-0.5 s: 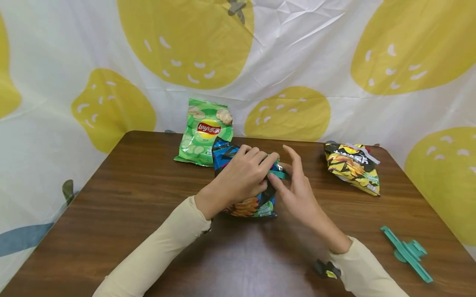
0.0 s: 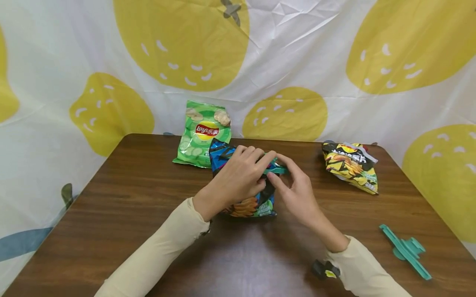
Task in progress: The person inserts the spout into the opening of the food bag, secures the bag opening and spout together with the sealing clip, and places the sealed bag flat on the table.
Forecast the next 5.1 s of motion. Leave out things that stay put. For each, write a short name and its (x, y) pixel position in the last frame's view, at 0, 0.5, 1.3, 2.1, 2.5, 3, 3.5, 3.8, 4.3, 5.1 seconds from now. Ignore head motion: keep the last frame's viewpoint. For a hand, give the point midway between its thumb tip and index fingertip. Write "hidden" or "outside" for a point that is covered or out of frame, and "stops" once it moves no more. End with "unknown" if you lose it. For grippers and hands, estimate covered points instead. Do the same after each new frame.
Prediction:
blue and black chip bag: (245, 182) (246, 183) (248, 186) (249, 192) (249, 193) (249, 194) (253, 197) (254, 202) (256, 207) (257, 210)
teal sealing clip: (274, 170) (275, 169) (269, 173) (267, 177) (269, 173) (266, 170) (269, 169) (265, 171) (269, 172) (271, 171)
left hand: (270, 165) (272, 164) (259, 164) (269, 168) (266, 168) (261, 164) (256, 161) (260, 166) (262, 159) (266, 167)
right hand: (271, 163) (273, 165) (269, 169) (265, 171) (267, 168) (270, 165) (275, 165) (272, 166) (274, 168) (270, 171)

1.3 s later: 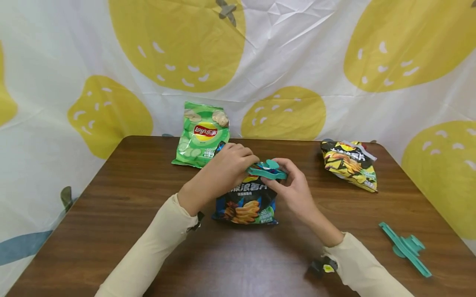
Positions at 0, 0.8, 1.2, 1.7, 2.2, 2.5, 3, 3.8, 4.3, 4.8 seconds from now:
blue and black chip bag: (247, 186) (248, 192) (248, 193) (248, 194) (251, 197) (253, 202) (255, 207) (256, 210) stops
left hand: (257, 164) (267, 168) (265, 168) (259, 164) (254, 161) (258, 165) (260, 158) (264, 167) stops

